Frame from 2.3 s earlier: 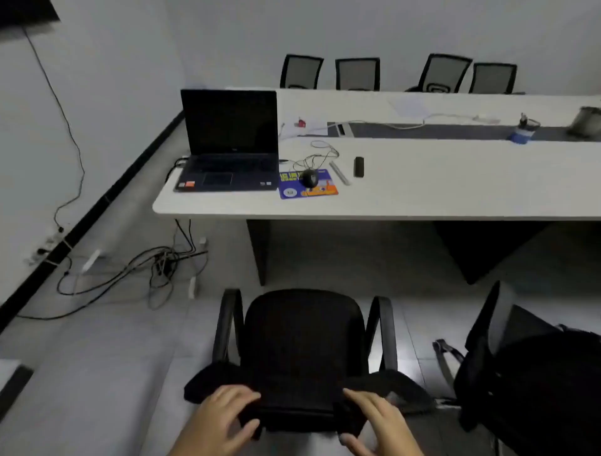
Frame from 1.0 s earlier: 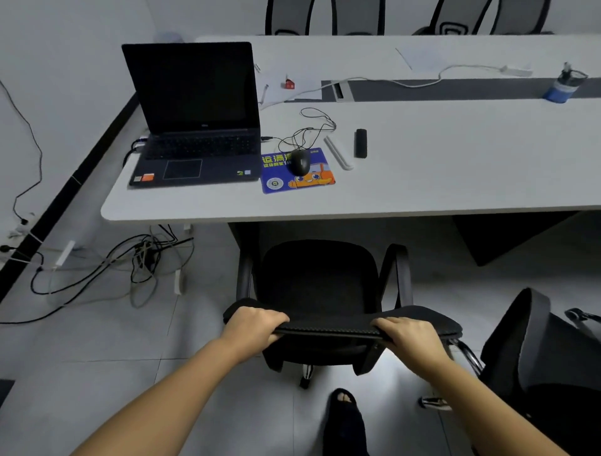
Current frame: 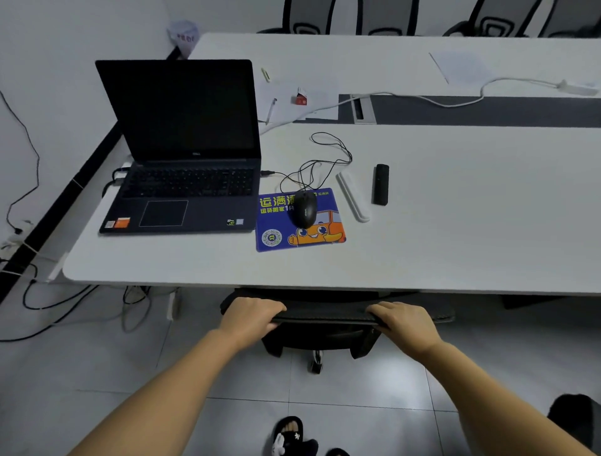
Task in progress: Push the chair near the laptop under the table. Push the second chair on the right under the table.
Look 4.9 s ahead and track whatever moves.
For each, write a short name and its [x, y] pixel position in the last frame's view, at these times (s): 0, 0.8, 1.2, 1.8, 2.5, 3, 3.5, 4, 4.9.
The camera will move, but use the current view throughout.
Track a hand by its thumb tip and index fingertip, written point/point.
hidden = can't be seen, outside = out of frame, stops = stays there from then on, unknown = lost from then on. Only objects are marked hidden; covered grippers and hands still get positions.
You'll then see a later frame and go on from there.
black mesh office chair: [575, 423] [575, 423] [575, 423] [575, 423] [575, 423] [575, 423] outside outside [563, 372]
left hand: [279, 319]/[285, 310] [298, 421]/[301, 385] outside outside unknown
right hand: [379, 334]/[371, 315] [431, 421]/[432, 366] outside unknown

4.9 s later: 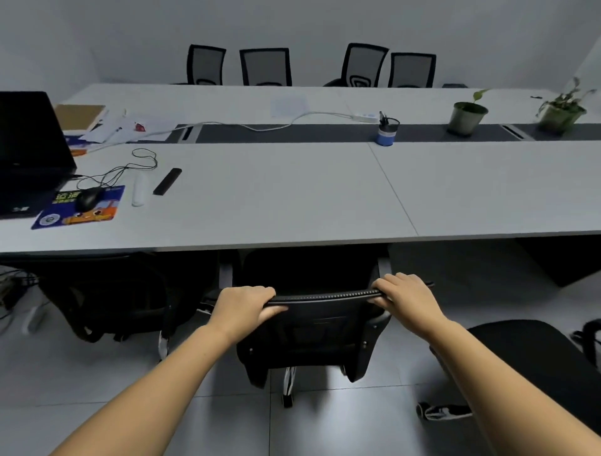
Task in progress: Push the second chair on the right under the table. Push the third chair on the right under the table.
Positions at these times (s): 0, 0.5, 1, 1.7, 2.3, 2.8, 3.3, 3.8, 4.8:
black mesh office chair: [313, 320] [304, 286] [301, 280] [338, 276] stops
black mesh office chair: [540, 371] [540, 371] [540, 371] [540, 371] [540, 371] [540, 371] [540, 371] [540, 371] [560, 383]
left hand: [286, 305]/[263, 307] [280, 242]/[264, 242] [274, 235]/[257, 235] [259, 309]/[263, 282] [363, 433]/[372, 389] outside outside outside outside
right hand: [370, 295]/[380, 293] [347, 239]/[354, 236] [340, 232]/[350, 233] [344, 322]/[351, 287] outside outside outside outside outside

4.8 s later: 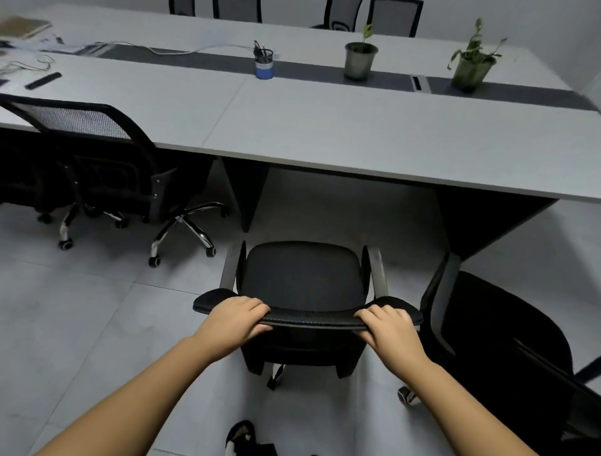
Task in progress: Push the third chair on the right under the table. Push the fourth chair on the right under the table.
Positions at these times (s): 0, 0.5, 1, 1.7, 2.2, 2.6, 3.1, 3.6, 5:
black mesh office chair: [303, 301] [301, 254] [289, 224] [281, 212] [285, 207] stops
black mesh office chair: [512, 353] [512, 353] [512, 353] [512, 353] [512, 353] [512, 353] [512, 353] [512, 353] [542, 373]
left hand: [272, 324]/[262, 315] [268, 226]/[259, 226] [255, 165]/[253, 168] [251, 149]/[247, 156] [235, 130]/[243, 122] [209, 153]/[222, 136] [264, 234]/[281, 219] [398, 425]/[430, 410] outside/[585, 401]
right hand: [359, 340]/[361, 323] [336, 250]/[341, 239] [312, 186]/[316, 181] [301, 161]/[306, 167] [303, 151]/[313, 141] [306, 201]/[317, 184] [341, 327]/[360, 307] outside outside

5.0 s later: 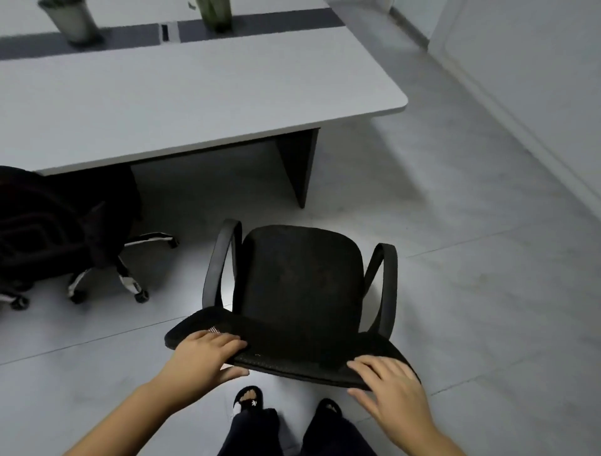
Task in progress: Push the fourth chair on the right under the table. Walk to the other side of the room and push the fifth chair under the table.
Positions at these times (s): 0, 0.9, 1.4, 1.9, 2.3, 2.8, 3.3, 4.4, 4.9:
black mesh office chair: [300, 306] [251, 241] [234, 226] [239, 212] [243, 203] [242, 197] [240, 189] stops
left hand: [250, 361]/[244, 351] [202, 244]/[189, 247] [175, 182]/[169, 185] [190, 146]/[182, 153] [201, 135]/[192, 143] [202, 135]/[195, 128] [138, 137]/[147, 122] [406, 135]/[410, 121] [462, 82]/[464, 73]
right hand: [348, 382]/[346, 371] [279, 228]/[287, 233] [249, 174]/[259, 179] [255, 139]/[260, 140] [263, 129]/[265, 129] [260, 119]/[260, 109] [259, 132]/[260, 113] [488, 170]/[502, 149] [522, 119]/[535, 99]

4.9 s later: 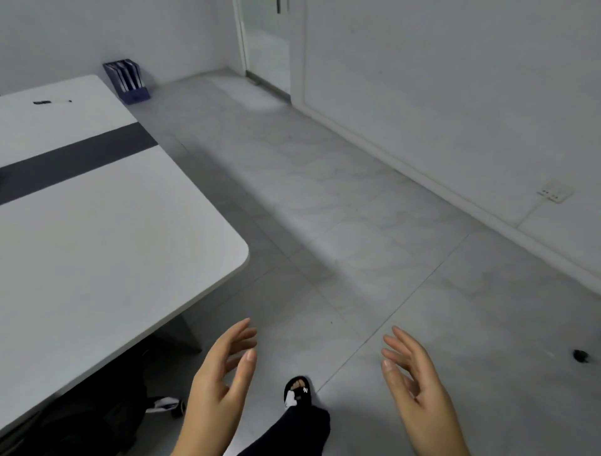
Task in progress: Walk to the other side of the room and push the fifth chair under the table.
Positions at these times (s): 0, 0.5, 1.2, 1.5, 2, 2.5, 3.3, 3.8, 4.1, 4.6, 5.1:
left hand: [255, 358]/[259, 323] [278, 182]/[278, 169] [285, 93]/[280, 85] [246, 58]/[241, 51] [214, 34]/[209, 31] [176, 26]/[172, 19] [84, 7]/[78, 5] [27, 1]/outside outside outside outside
right hand: [383, 371]/[387, 337] [373, 187]/[375, 168] [334, 86]/[330, 73] [292, 55]/[287, 49] [252, 30]/[247, 25] [204, 17]/[198, 15] outside outside outside outside outside

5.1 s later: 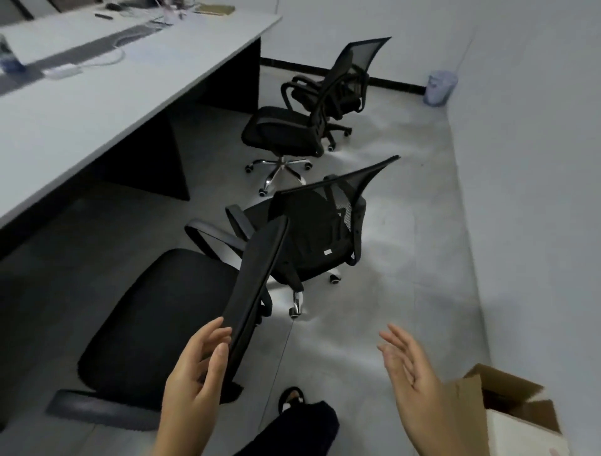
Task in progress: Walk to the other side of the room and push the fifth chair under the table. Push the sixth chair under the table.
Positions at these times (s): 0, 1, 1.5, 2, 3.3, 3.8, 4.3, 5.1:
black mesh office chair: [178, 320] [204, 307] [178, 305] [108, 305] [10, 311] [17, 311] stops
left hand: [224, 352]/[230, 320] [240, 325]/[230, 341] [186, 327]/[180, 346] [48, 324]/[54, 344] outside outside outside [192, 234]/[193, 214]
right hand: [385, 352]/[386, 324] [279, 264]/[264, 260] [239, 259]/[230, 260] [138, 258]/[137, 258] outside outside outside [301, 230]/[304, 218]

